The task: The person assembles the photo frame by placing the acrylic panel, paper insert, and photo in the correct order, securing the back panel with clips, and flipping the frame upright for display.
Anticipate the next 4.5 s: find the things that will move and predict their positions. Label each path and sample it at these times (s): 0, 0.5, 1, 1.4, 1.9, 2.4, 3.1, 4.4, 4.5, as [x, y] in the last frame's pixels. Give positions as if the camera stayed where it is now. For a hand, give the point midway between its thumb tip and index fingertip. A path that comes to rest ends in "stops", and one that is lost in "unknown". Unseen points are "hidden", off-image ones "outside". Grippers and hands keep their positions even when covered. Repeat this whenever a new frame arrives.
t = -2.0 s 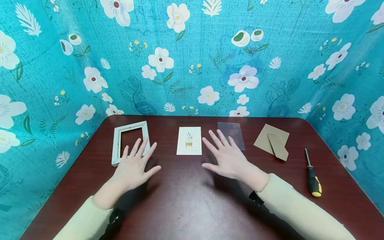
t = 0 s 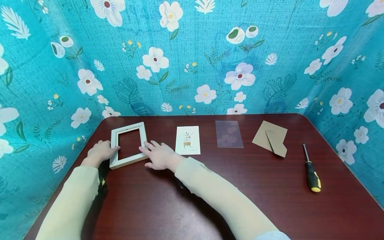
white picture frame: [128, 144] [129, 144] [130, 146] [132, 148] [135, 149] [137, 141] [139, 137] [194, 151] [196, 153]
left hand: [116, 147] [115, 148] [116, 149] [118, 151] [121, 154] [124, 145] [129, 141] [181, 151] [182, 154]
right hand: [144, 157] [142, 160] [147, 158] [152, 158] [157, 159] [158, 154] [162, 151] [215, 144] [217, 146]

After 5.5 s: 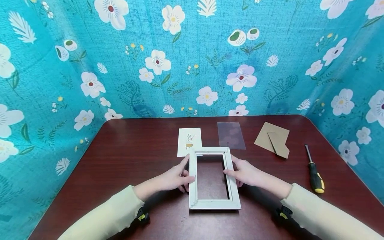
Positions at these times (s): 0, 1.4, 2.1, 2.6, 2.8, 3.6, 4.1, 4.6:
white picture frame: [212, 177] [226, 178] stops
left hand: [196, 166] [208, 166] [207, 166] [208, 166] [209, 162] [211, 168] stops
right hand: [227, 163] [241, 167] [241, 161] [241, 141] [238, 134] [234, 131] [235, 132] [240, 129]

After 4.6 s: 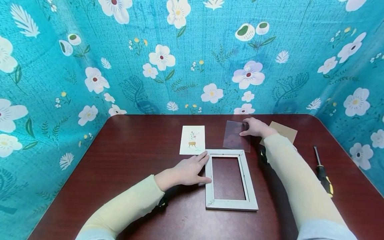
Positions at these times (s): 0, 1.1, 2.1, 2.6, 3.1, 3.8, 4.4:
clear acrylic panel: [237, 135] [237, 134] [248, 128] [248, 126] [234, 146] [228, 167] [228, 171]
right hand: [246, 128] [248, 129] [265, 115] [265, 113] [243, 130] [234, 146] [234, 151]

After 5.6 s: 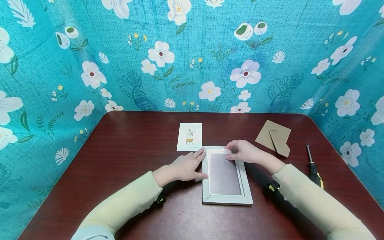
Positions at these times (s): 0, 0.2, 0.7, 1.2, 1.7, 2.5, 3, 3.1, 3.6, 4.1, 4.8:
right hand: [229, 155] [229, 155] [229, 156] [229, 157] [229, 158] [235, 144] [235, 148] stops

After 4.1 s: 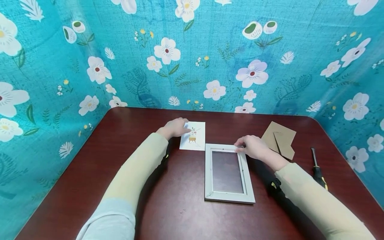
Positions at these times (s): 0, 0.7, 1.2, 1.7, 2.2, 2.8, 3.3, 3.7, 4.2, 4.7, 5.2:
photo card with deer illustration: [193, 135] [193, 136] [193, 136] [192, 135] [193, 136] [192, 137] [192, 136] [192, 136] [190, 134] [190, 130] [194, 126]
left hand: [192, 126] [191, 124] [191, 126] [190, 128] [191, 127] [190, 130] [189, 131] [190, 129] [187, 128] [184, 125] [187, 121]

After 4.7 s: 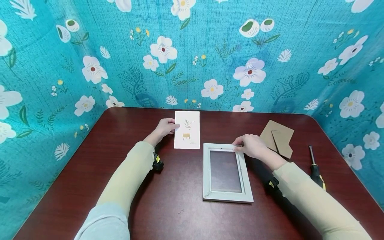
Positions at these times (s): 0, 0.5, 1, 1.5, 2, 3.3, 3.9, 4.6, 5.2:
photo card with deer illustration: [187, 129] [191, 126] [198, 131] [207, 145] [215, 159] [224, 173] stops
left hand: [182, 124] [185, 121] [196, 125] [208, 137] [222, 148] [238, 163] [238, 164] [236, 160] [213, 138]

